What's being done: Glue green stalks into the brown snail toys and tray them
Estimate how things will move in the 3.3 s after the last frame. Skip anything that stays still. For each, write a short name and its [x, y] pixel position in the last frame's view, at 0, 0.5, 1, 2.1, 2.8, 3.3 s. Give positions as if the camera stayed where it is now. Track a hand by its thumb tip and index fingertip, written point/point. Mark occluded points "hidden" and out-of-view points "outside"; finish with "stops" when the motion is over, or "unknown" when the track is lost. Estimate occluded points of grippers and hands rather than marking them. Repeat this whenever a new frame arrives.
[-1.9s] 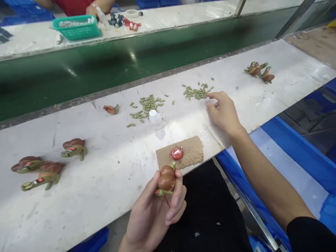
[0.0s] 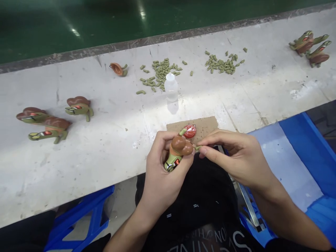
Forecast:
brown and green snail toy: [178, 151] [174, 158] [173, 156] [185, 150] [188, 156] [190, 165]
small green stalk: [182, 132] [173, 139] [173, 138] [187, 133] [195, 141] [200, 149]
small green stalk: [198, 148] [196, 133] [197, 134] [206, 140] [202, 147] [207, 156]
left hand: [196, 146]/[184, 144] [184, 156]/[174, 152] [183, 155]/[173, 152] [196, 151]/[197, 148] [199, 157]/[198, 151] [204, 169]/[201, 158]
right hand: [197, 149]/[196, 151] [201, 135]/[194, 136] [203, 135]/[196, 136] [205, 138]/[206, 140] [201, 147]/[198, 149] [205, 155]/[204, 160]

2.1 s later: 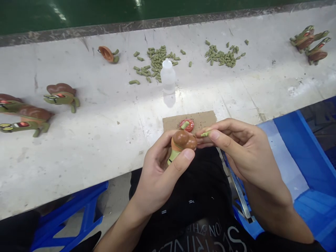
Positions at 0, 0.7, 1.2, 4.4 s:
brown and green snail toy: [182, 145] [185, 151] [187, 160] hidden
small green stalk: [185, 126] [193, 136] [198, 143] hidden
small green stalk: [205, 134] [200, 142] [205, 151] hidden
left hand: [194, 145]/[195, 143] [197, 153]/[196, 146] [202, 164]/[199, 154] [90, 100]/[88, 99]
right hand: [203, 132]/[205, 134] [199, 142]/[196, 143] [204, 150]/[202, 155] unknown

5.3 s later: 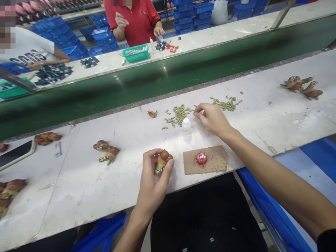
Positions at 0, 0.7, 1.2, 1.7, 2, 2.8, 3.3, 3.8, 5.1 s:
brown and green snail toy: [163, 162] [194, 184] [193, 184] [194, 182] [194, 181] [198, 182] [202, 179] [204, 180] [191, 171]
small green stalk: hidden [210, 174] [208, 159] [209, 159] [212, 158] [217, 159] [214, 168] [213, 168] [197, 156]
left hand: [170, 158]/[164, 153] [209, 176]/[212, 184] [200, 181]/[199, 173] [201, 178]/[199, 171] [200, 178]/[199, 170] [204, 179]/[200, 167] [211, 178]/[209, 172] [212, 179]/[211, 173] [204, 169]/[194, 161]
right hand: [196, 115]/[194, 118] [209, 176]/[208, 173] [213, 161]/[205, 162] [214, 161]/[207, 161] [216, 160]/[211, 160] [215, 158]/[217, 161] [213, 166]/[215, 168] [210, 170]/[212, 170] [217, 109]/[214, 112]

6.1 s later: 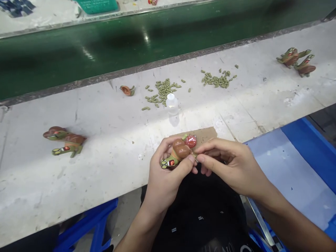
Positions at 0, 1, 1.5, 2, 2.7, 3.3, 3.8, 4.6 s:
brown and green snail toy: [177, 153] [179, 163] [180, 163] [180, 162] [182, 160] [186, 163] [189, 169] [205, 160]
small green stalk: [185, 137] [181, 145] [181, 145] [181, 145] [184, 144] [190, 147] [198, 155] [210, 149]
small green stalk: [195, 154] [195, 143] [195, 143] [200, 142] [204, 151] [201, 157] [201, 162] [216, 159]
left hand: [198, 154]/[188, 144] [189, 161]/[182, 152] [188, 160]/[182, 153] [189, 159]/[182, 152] [189, 161]/[192, 156] [195, 165]/[196, 163] [202, 171]/[198, 167] [214, 159]/[216, 177]
right hand: [192, 160]/[194, 159] [202, 145]/[191, 147] [203, 146]/[192, 148] [196, 144]/[200, 145] [201, 150]/[203, 151] [198, 158]/[200, 159] [204, 160]/[203, 168] [214, 160]/[215, 159]

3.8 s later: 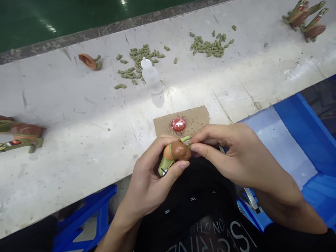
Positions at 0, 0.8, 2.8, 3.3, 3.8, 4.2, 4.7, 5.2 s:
brown and green snail toy: [175, 155] [192, 144] hidden hidden hidden hidden hidden hidden
brown and green snail toy: [22, 138] [22, 138] [22, 138] [22, 138] [22, 138] [22, 138] [19, 141] [53, 138]
small green stalk: [185, 139] [198, 130] hidden hidden hidden hidden hidden hidden
small green stalk: [190, 146] [206, 142] hidden hidden hidden hidden hidden hidden
left hand: [190, 157]/[186, 153] [203, 142]/[206, 162] unknown
right hand: [192, 144]/[191, 153] [203, 143]/[204, 142] [256, 94]/[259, 95] [264, 88]/[266, 88] [312, 91]/[310, 87] [195, 73]/[182, 65] [179, 69]/[179, 77] [197, 83]/[195, 90]

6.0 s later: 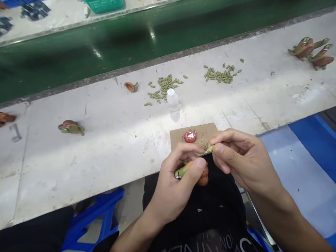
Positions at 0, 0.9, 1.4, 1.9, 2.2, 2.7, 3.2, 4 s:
brown and green snail toy: [194, 172] [183, 166] [185, 165] stops
small green stalk: [209, 149] [196, 138] [195, 137] [194, 137] [197, 138] [197, 137] [202, 147] [197, 152]
left hand: [203, 157]/[202, 158] [193, 164]/[191, 158] [193, 161]/[191, 156] [193, 161]/[190, 156] [193, 161]/[190, 156] [193, 161]/[191, 155] [190, 161]/[191, 157] [193, 160]/[196, 156]
right hand: [207, 145]/[210, 145] [204, 139]/[194, 141] [203, 140]/[193, 140] [204, 139]/[192, 142] [202, 139]/[195, 140] [196, 137]/[197, 139] [202, 145]/[204, 147] [197, 151]/[197, 153]

